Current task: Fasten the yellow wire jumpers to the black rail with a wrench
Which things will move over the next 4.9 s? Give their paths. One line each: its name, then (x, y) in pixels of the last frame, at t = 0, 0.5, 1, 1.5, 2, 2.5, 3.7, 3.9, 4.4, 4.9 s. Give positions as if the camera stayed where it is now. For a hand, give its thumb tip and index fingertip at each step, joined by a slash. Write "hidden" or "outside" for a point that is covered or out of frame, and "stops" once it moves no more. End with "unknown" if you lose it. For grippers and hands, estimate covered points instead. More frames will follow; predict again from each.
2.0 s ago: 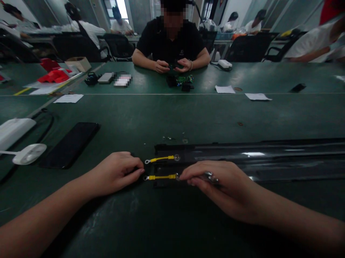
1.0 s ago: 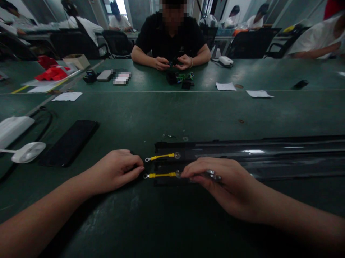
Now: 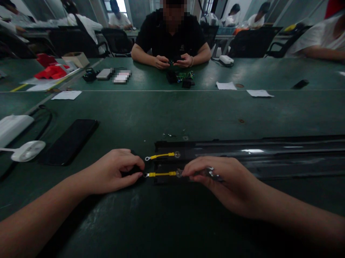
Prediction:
left hand: (141, 172)/(143, 172) (142, 178)/(145, 181) (142, 175)/(145, 180) stops

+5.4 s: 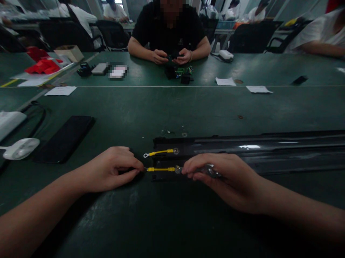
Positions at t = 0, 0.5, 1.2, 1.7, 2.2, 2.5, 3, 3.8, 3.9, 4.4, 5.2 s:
small silver open-end wrench: (202, 170) (201, 172) (202, 169) (201, 169) (198, 166) (199, 164) (202, 161) (191, 169) (188, 168) hidden hidden
right hand: (197, 178)/(186, 175) (195, 178)/(189, 179) (196, 177)/(186, 175) (192, 173)/(185, 173) (195, 169)/(188, 173) (198, 166)/(191, 171) (200, 164)/(200, 163) (204, 171)/(200, 174) (203, 172)/(199, 177) (182, 172)/(186, 188) (187, 172)/(187, 182)

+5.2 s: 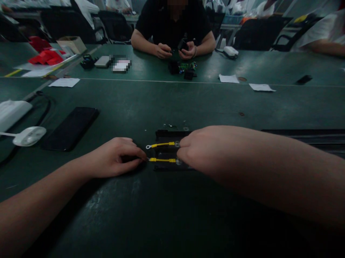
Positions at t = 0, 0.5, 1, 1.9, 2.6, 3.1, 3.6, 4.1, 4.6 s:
small silver open-end wrench: hidden hidden hidden hidden hidden (191, 161) (199, 159) (199, 159) (202, 161)
right hand: (188, 161)/(188, 171) (191, 160)/(193, 168) (190, 156)/(195, 162) (188, 160)/(193, 167) (192, 160)/(191, 166) (202, 166)/(188, 165) (200, 161)/(187, 158) (201, 161)/(187, 159) (201, 164)/(188, 161)

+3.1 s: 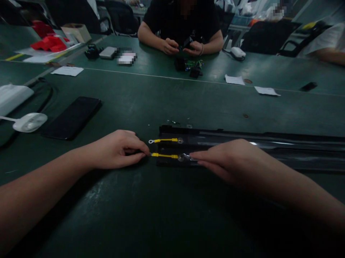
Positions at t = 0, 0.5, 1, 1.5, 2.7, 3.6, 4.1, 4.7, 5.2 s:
small silver open-end wrench: (193, 158) (201, 157) (202, 157) (204, 159) (202, 158) (196, 158) (213, 145) (198, 151) (201, 155)
right hand: (205, 164)/(190, 162) (203, 159)/(189, 155) (203, 159)/(189, 156) (204, 161)/(189, 159) (203, 159)/(189, 156) (199, 165)/(197, 168) (205, 143)/(210, 150) (187, 151)/(184, 160) (190, 155)/(183, 157)

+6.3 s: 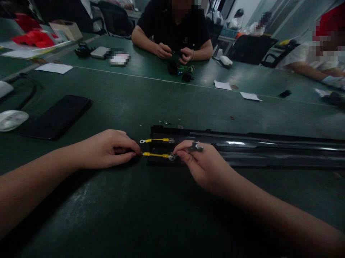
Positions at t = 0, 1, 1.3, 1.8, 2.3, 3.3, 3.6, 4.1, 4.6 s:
right hand: (178, 152)/(172, 156) (177, 151)/(169, 154) (183, 152)/(172, 155) (181, 157)/(173, 158) (177, 157)/(175, 159) (177, 157)/(176, 157) (180, 154)/(174, 156) (177, 160)/(177, 158) (178, 157)/(175, 158)

